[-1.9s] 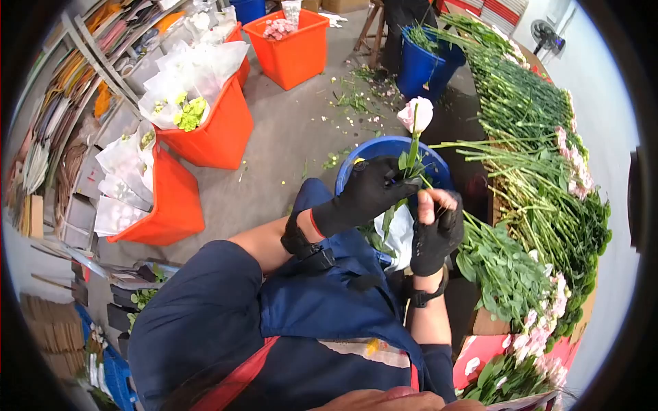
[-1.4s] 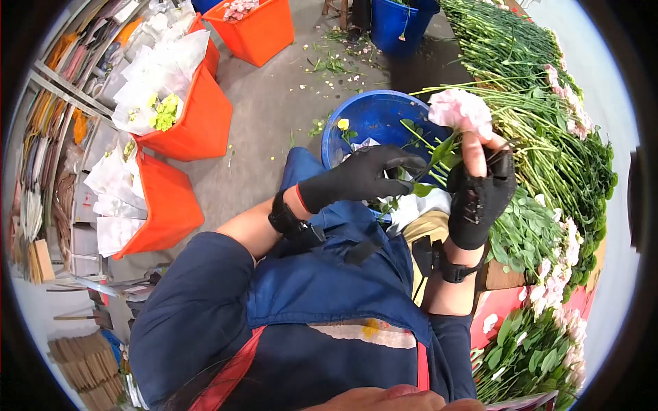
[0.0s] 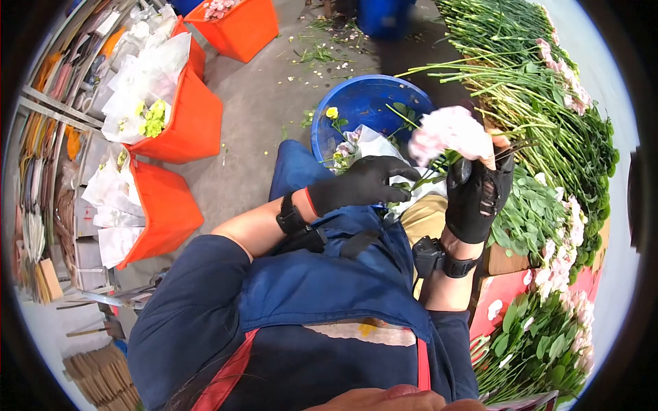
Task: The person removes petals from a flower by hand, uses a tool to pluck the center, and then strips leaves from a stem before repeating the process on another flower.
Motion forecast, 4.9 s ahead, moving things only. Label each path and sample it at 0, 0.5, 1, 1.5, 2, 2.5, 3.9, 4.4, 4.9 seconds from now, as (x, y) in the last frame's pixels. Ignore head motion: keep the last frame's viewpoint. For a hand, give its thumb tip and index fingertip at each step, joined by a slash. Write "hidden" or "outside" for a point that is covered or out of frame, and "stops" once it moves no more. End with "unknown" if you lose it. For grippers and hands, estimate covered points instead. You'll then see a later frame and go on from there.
pale pink flower with leafy stem: (450, 136) (448, 64) (374, 40) (380, 53) (414, 152) (390, 174) (399, 186) (406, 188) (410, 193)
metal tweezers: (508, 151) (537, 185) (476, 169) (422, 158) hidden hidden (436, 202) (427, 213) (429, 211)
left hand: (402, 200)/(411, 179) (409, 183)/(415, 173) (372, 166)/(379, 158) (367, 145)/(372, 137) (379, 175)/(390, 122) (367, 182)/(378, 159) (387, 189)/(399, 167) (395, 188)/(405, 170) (399, 191)/(410, 174)
right hand: (490, 136)/(484, 133) (522, 164)/(515, 162) (418, 207)/(423, 205) (401, 150)/(406, 134) (387, 174)/(385, 172) (402, 180)/(401, 170) (430, 220)/(436, 192) (440, 230)/(429, 199) (444, 239)/(438, 210)

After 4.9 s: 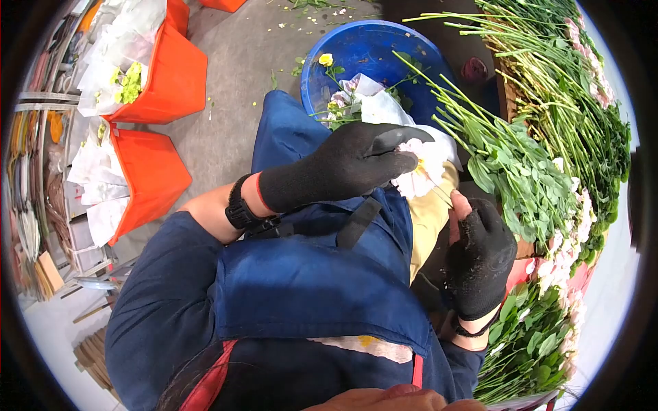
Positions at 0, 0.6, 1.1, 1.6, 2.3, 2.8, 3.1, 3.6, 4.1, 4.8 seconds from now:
pale pink flower with leafy stem: (422, 169) (421, 168) (420, 171) (420, 174) (410, 157) (414, 166) (416, 168) (417, 170) (407, 143) (417, 149)
metal tweezers: (444, 195) (441, 189) (440, 195) (436, 196) (460, 185) (433, 183) (432, 185) (432, 186) (450, 164) (435, 166)
left hand: (408, 166)/(422, 143) (412, 161)/(421, 144) (406, 166)/(418, 147) (404, 170)/(419, 151) (397, 153)/(411, 134) (399, 164)/(417, 137) (399, 168)/(417, 142) (401, 167)/(418, 145) (390, 137)/(404, 114) (401, 146)/(412, 125)
right hand: (458, 232)/(456, 196) (457, 230)/(457, 191) (453, 231)/(450, 192) (451, 227)/(448, 203) (472, 216)/(476, 191) (452, 212)/(449, 188) (453, 220)/(450, 190) (444, 232)/(443, 192) (457, 189)/(460, 175) (447, 187)/(447, 166)

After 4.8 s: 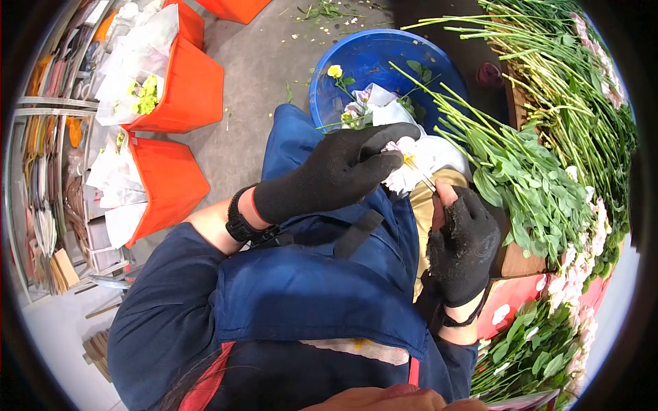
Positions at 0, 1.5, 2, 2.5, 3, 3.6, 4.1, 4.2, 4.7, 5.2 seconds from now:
pale pink flower with leafy stem: (409, 164) (405, 160) (404, 167) (405, 168) (403, 165) (404, 164) (405, 165) (405, 165) (398, 155) (398, 159)
metal tweezers: (428, 182) (439, 186) (423, 186) (423, 185) (458, 197) (425, 178) (424, 180) (424, 182) (457, 176) (419, 173)
left hand: (391, 163)/(405, 140) (391, 156)/(404, 133) (388, 162)/(404, 137) (389, 163)/(403, 139) (390, 160)/(405, 138) (390, 162)/(403, 133) (392, 164)/(407, 135) (392, 163)/(407, 134) (385, 150)/(398, 122) (384, 156)/(399, 128)
right hand: (441, 204)/(439, 183) (453, 213)/(455, 189) (441, 231)/(435, 187) (437, 230)/(433, 188) (463, 221)/(461, 207) (440, 205)/(440, 185) (439, 207)/(434, 188) (441, 207)/(435, 190) (469, 204)/(469, 190) (436, 223)/(435, 177)

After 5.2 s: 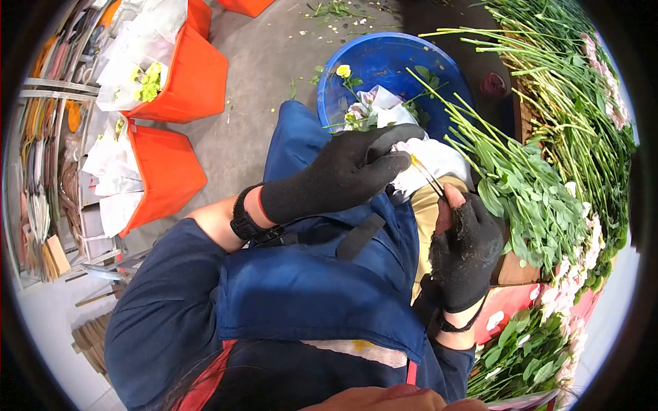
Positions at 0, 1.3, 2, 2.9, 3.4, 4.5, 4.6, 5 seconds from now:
pale pink flower with leafy stem: (414, 166) (391, 137) (394, 147) (397, 148) (405, 153) (403, 160) stops
metal tweezers: (433, 181) (427, 172) (409, 170) (462, 164) (421, 175) (415, 177) (415, 177) (430, 182)
left hand: (402, 163)/(416, 136) (375, 137)/(393, 110) (372, 149)/(391, 123) (381, 145)/(396, 124) (385, 151)/(401, 129) (383, 160)/(399, 135) (381, 159)/(397, 133) (381, 155)/(398, 132)
right hand: (445, 230)/(448, 187) (445, 200)/(444, 171) (428, 209)/(423, 174) (460, 198)/(467, 176) (435, 212)/(433, 178) (433, 219)/(430, 183) (432, 219)/(428, 184) (445, 223)/(444, 189)

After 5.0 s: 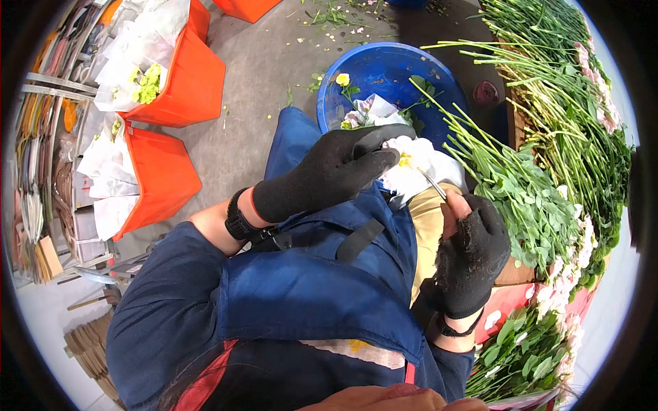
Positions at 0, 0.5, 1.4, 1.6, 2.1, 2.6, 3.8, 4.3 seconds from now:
pale pink flower with leafy stem: (406, 162) (413, 165) (426, 128) (435, 113) (524, 74) outside (230, 96) (348, 120)
metal tweezers: (435, 185) (423, 182) hidden hidden (453, 133) hidden hidden hidden
left hand: (389, 160)/(404, 139) (394, 164)/(407, 141) (384, 156)/(416, 89) (396, 158)/(411, 51) (473, 91)/(480, 74) unknown
right hand: (448, 223)/(449, 191) (436, 214)/(437, 187) (390, 159)/(396, 153) (397, 141)/(393, 131) (428, 136)/(414, 112) (422, 157)/(415, 149) (512, 117)/(507, 104) (573, 188)/(595, 145)

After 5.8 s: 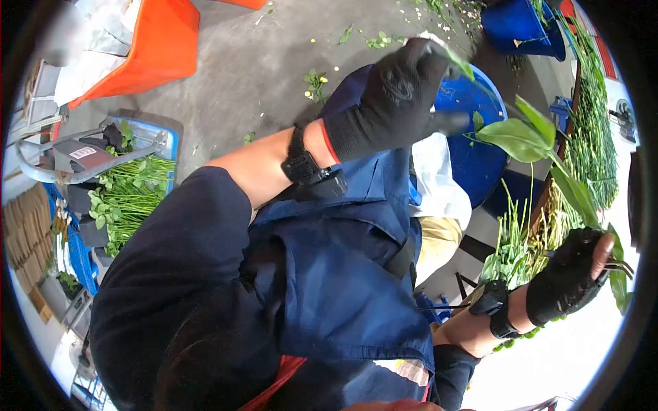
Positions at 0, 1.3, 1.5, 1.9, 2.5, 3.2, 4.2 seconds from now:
pale pink flower with leafy stem: (437, 43) (380, 134) (380, 133) (467, 152) (522, 232) (495, 215) (504, 204)
metal tweezers: (615, 267) (575, 274) (554, 276) (505, 255) (503, 284) hidden (515, 260)
left hand: (455, 120)/(454, 68) (409, 128)/(400, 121) (412, 114)/(407, 112) (477, 94)/(487, 114) (535, 206)/(540, 204) (501, 190)/(506, 186) (505, 188)/(507, 197)
right hand: (606, 244)/(595, 233) (562, 250)/(563, 235) (545, 258)/(545, 243) (499, 246)/(498, 233) (494, 286)/(508, 275) (453, 225)/(451, 222) (505, 275)/(515, 270)

